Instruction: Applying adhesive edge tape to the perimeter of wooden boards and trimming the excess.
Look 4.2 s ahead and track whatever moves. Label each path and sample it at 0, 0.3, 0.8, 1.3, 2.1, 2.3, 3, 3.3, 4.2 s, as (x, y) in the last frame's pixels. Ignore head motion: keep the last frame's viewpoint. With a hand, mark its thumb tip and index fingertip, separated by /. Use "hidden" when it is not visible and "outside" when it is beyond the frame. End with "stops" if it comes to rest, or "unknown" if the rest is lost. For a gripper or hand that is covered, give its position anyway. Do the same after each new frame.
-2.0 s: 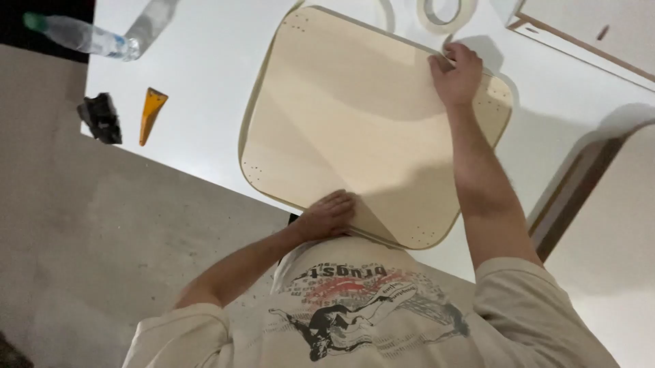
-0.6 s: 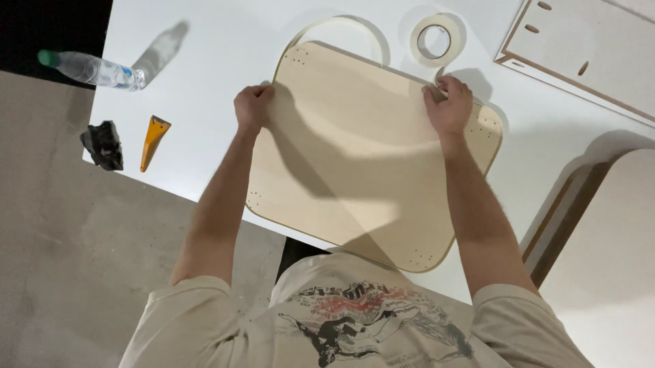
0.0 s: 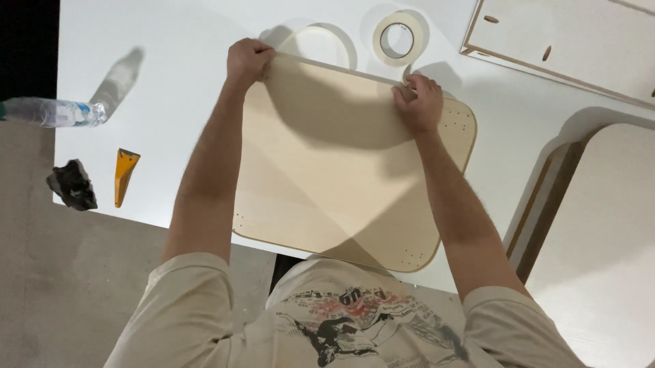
curly strip of edge tape: (235, 233) (310, 253) (322, 256) (326, 256) stops
left hand: (269, 53)/(275, 55) (295, 56)/(297, 58) (326, 67)/(330, 70) (357, 77)/(357, 78) (364, 78)/(357, 77) (364, 77)/(358, 76) (359, 67)/(356, 73) stops
right hand: (396, 90)/(407, 80) (402, 89)/(407, 80) (402, 89)/(406, 81) (403, 87)/(399, 85) (377, 85)/(375, 78) (374, 82)/(373, 78) stops

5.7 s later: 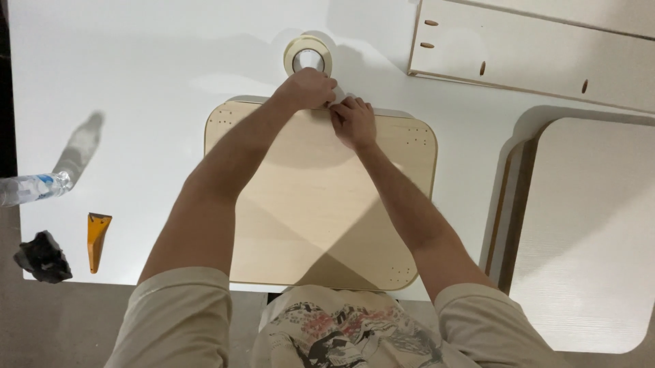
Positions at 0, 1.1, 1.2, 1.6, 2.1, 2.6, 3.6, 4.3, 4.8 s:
roll of cream edge tape: (308, 60) (308, 60) (308, 60) (306, 55) (302, 46) (302, 48) (313, 173) (468, 233) (470, 225)
left hand: (321, 96)/(321, 101) (331, 100)/(325, 99) (335, 99)/(329, 101) (325, 88)/(321, 93) (314, 64)/(334, 61) (283, 74)/(301, 68) (287, 157)/(289, 142) (308, 242)/(304, 230) (264, 164)/(262, 166)
right hand: (333, 112)/(332, 111) (346, 103)/(345, 107) (345, 102)/(346, 109) (346, 106)/(343, 103) (341, 104)/(340, 93) (353, 103)/(349, 90) (367, 135)/(361, 116) (482, 232)/(489, 228) (440, 178)/(443, 163)

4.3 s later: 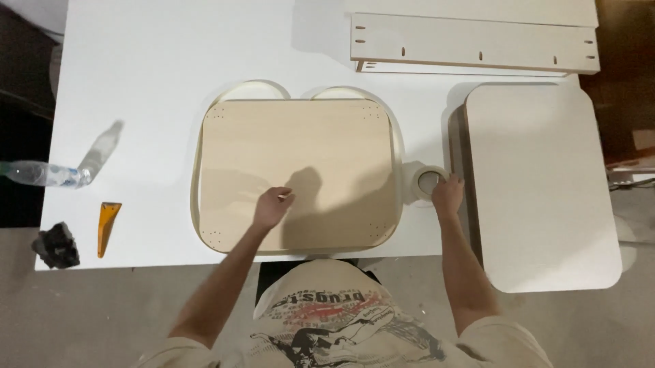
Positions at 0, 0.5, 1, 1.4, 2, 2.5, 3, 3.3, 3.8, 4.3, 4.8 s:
light plywood board with rounded corners: (297, 174) (297, 174) (297, 174) (297, 174) (299, 172) (297, 170) (297, 170) (297, 170) (301, 172) (268, 154) (192, 84)
curly strip of edge tape: (297, 252) (297, 252) (288, 246) (295, 195) (300, 199) (302, 182) (304, 185) (159, 86) stops
left hand: (292, 195)/(288, 190) (251, 140)/(251, 146) (268, 79)/(265, 82) (273, 178)/(272, 176) (209, 237)/(187, 234) (214, 201)/(212, 193) (271, 205)/(269, 202) (215, 201)/(215, 186) (216, 204)/(204, 207) (163, 178)/(159, 188) (69, 92)/(68, 100)
right hand: (443, 184)/(450, 182) (394, 135)/(395, 126) (327, 84)/(328, 82) (326, 184)/(321, 184) (390, 226)/(405, 224) (384, 199)/(387, 192) (328, 206)/(322, 204) (374, 201)/(379, 186) (382, 202)/(396, 203) (350, 172)/(361, 178) (251, 94)/(264, 100)

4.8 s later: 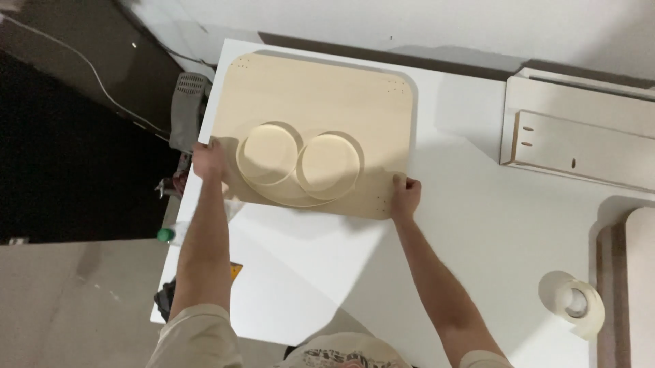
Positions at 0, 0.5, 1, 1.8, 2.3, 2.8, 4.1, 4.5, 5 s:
light plywood board with rounded corners: (311, 136) (302, 118) (278, 108) stops
roll of cream edge tape: (577, 303) (577, 303) (577, 303) (577, 303) (572, 295) (633, 247) (578, 301) (385, 305) (353, 290)
white board with rounded corners: (643, 291) (643, 291) (643, 291) (643, 291) (643, 291) outside outside (481, 305) (445, 280)
left hand: (213, 143)/(208, 148) (209, 122)/(202, 128) (255, 147)/(247, 141) (501, 341)/(490, 341) (573, 286)/(561, 261) (639, 238)/(627, 228) (581, 299)/(557, 290) (383, 305)/(373, 298) (348, 290)/(337, 287)
right hand: (398, 176)/(405, 181) (374, 150)/(388, 156) (382, 212)/(387, 204) outside outside outside outside (607, 356)/(599, 361) (567, 313)/(569, 322)

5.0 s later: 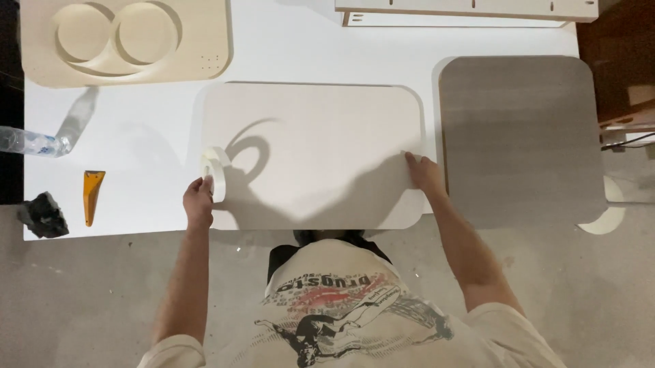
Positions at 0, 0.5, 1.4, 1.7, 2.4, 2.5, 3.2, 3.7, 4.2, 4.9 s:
roll of cream edge tape: (215, 177) (227, 180) (228, 161) (227, 180) (224, 182) (223, 181) (255, 136) (206, 96) (174, 99) (159, 126)
white board with rounded corners: (313, 156) (315, 152) (311, 131) (311, 149) (306, 146) stops
left hand: (208, 178)/(204, 181) (217, 177)/(212, 179) (217, 159)/(210, 161) (215, 176)/(208, 177) (213, 177)/(207, 176) (211, 174)/(207, 174) (244, 127)/(241, 124) (202, 78)/(200, 74) (167, 79)/(165, 82) (154, 101)/(150, 111)
right hand: (408, 153)/(419, 165) (403, 147)/(420, 163) (398, 130)/(413, 141) (398, 148)/(415, 160) (396, 142)/(413, 153) (393, 142)/(416, 147) (288, 146)/(294, 131) (304, 69)/(305, 69) (303, 69)/(302, 68) (307, 74)/(304, 74)

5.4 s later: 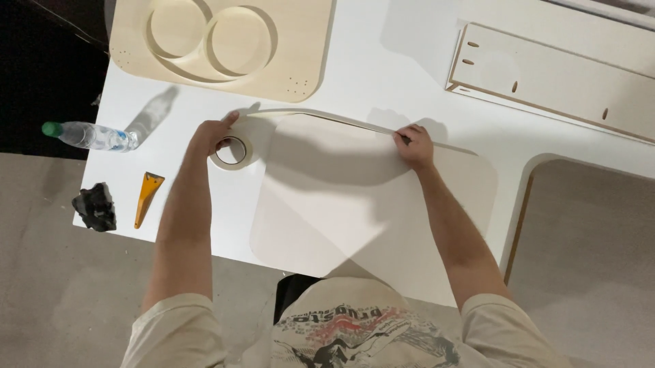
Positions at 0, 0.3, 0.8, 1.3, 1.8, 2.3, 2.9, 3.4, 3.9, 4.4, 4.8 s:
roll of cream edge tape: (231, 150) (228, 153) (221, 195) (211, 275) (260, 304) (322, 309) (387, 312) (386, 311) (387, 311) (440, 319) (501, 305)
left hand: (237, 113)/(229, 134) (241, 123)/(223, 143) (225, 170)/(222, 180) (211, 252)/(211, 270) (253, 271)/(262, 295) (308, 294)/(322, 301) (383, 312)/(389, 299) (382, 311)/(388, 300) (380, 308)/(385, 300) (351, 298)/(357, 306) (348, 293)/(353, 298)
right hand: (397, 134)/(397, 133) (396, 133)/(398, 134) (395, 134)/(397, 135) (399, 136)/(400, 137) (398, 134)/(399, 139) (397, 134)/(399, 139) (405, 139)/(405, 145) (423, 213)/(419, 214) (398, 317)/(398, 309) (439, 332)/(441, 332) (492, 315)/(499, 311)

